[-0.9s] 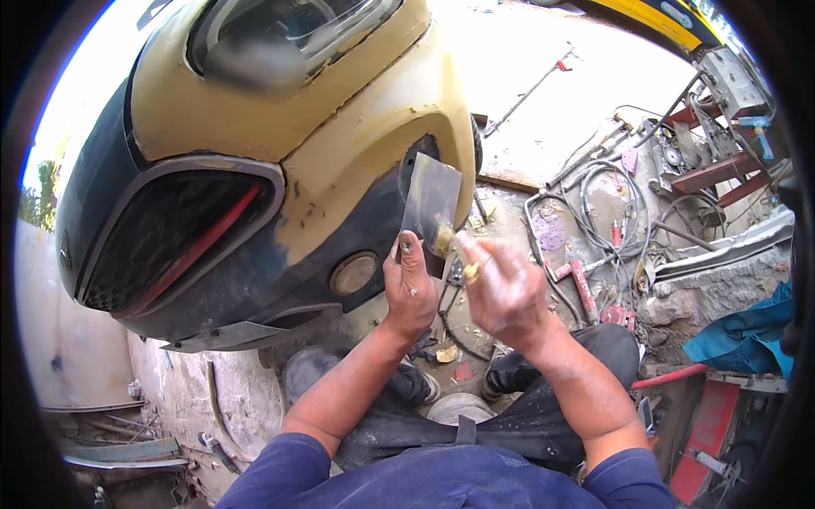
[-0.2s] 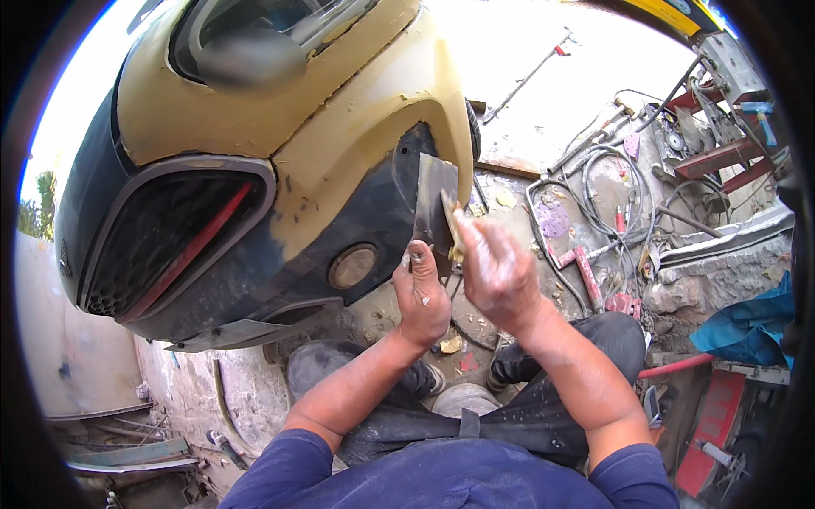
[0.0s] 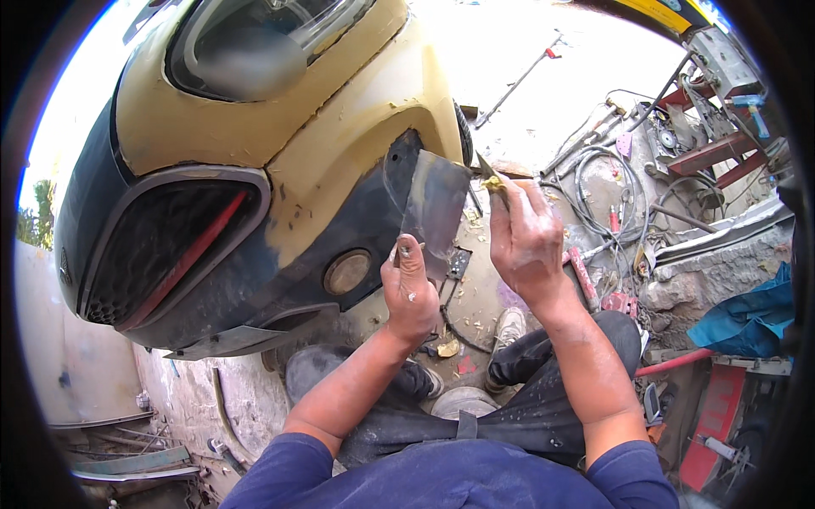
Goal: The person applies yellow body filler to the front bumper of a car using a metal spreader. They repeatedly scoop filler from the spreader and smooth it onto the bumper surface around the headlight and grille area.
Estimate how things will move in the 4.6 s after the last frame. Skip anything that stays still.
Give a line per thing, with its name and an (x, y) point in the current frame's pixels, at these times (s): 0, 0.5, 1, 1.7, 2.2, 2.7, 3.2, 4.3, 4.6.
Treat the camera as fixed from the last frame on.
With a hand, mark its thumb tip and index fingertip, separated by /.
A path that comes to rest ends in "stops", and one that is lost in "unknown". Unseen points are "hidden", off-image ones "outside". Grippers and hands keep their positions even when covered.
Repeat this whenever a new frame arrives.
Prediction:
light grey metal spreader: (434, 210) (424, 209) (424, 210) (440, 222) (450, 237) (423, 215) (443, 232) (439, 228) (436, 226)
dark filler-stained metal spreader: (493, 182) (423, 262) (426, 251) (538, 190) (532, 181) (483, 225) (543, 176) (493, 218) (492, 250)
left hand: (403, 238)/(436, 229) (383, 244)/(441, 240) (383, 239)/(434, 211) (417, 226)/(435, 212) (434, 233)/(452, 229) (402, 215)/(418, 206) (426, 230)/(443, 219) (426, 228)/(441, 213) (424, 222)/(439, 208)
right hand: (502, 201)/(497, 171) (452, 283)/(429, 246) (453, 274)/(438, 240) (547, 175)/(534, 172) (542, 184)/(533, 167) (483, 224)/(476, 211) (571, 175)/(556, 161) (499, 205)/(482, 195) (485, 235)/(485, 227)

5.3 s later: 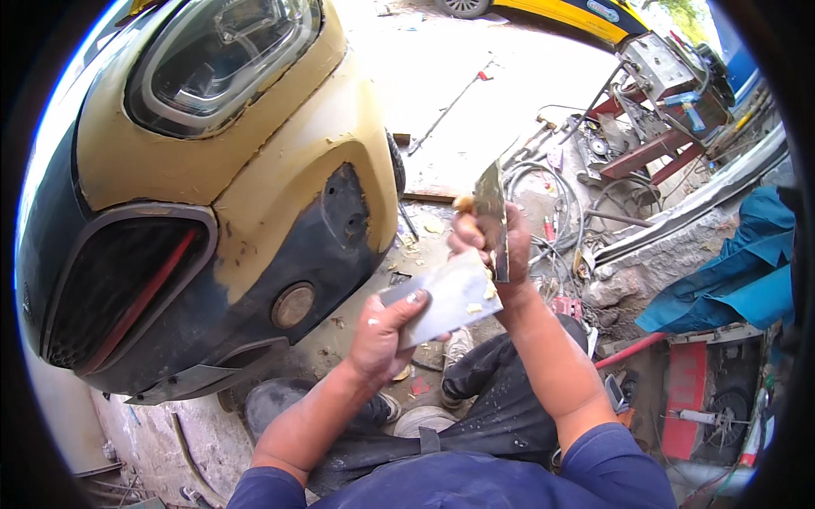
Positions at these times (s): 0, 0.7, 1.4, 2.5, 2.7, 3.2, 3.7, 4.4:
light grey metal spreader: (442, 299) (367, 254) (437, 302) (410, 282) (380, 265) (401, 276) (383, 262) (379, 263)
dark filler-stained metal spreader: (493, 220) (432, 263) (475, 235) (454, 264) (431, 284) (467, 247) (449, 274) (448, 273)
left hand: (421, 292)/(440, 282) (342, 254)/(362, 244) (425, 295)/(441, 293) (393, 275)/(411, 269) (363, 257)/(382, 250) (382, 268)/(403, 265) (362, 258)/(381, 251) (358, 255)/(378, 251)
right hand: (497, 198)/(461, 201) (429, 228)/(396, 257) (505, 218)/(424, 222) (456, 226)/(385, 226) (421, 244)/(372, 260) (450, 217)/(392, 217) (436, 235)/(383, 280) (428, 240)/(381, 274)

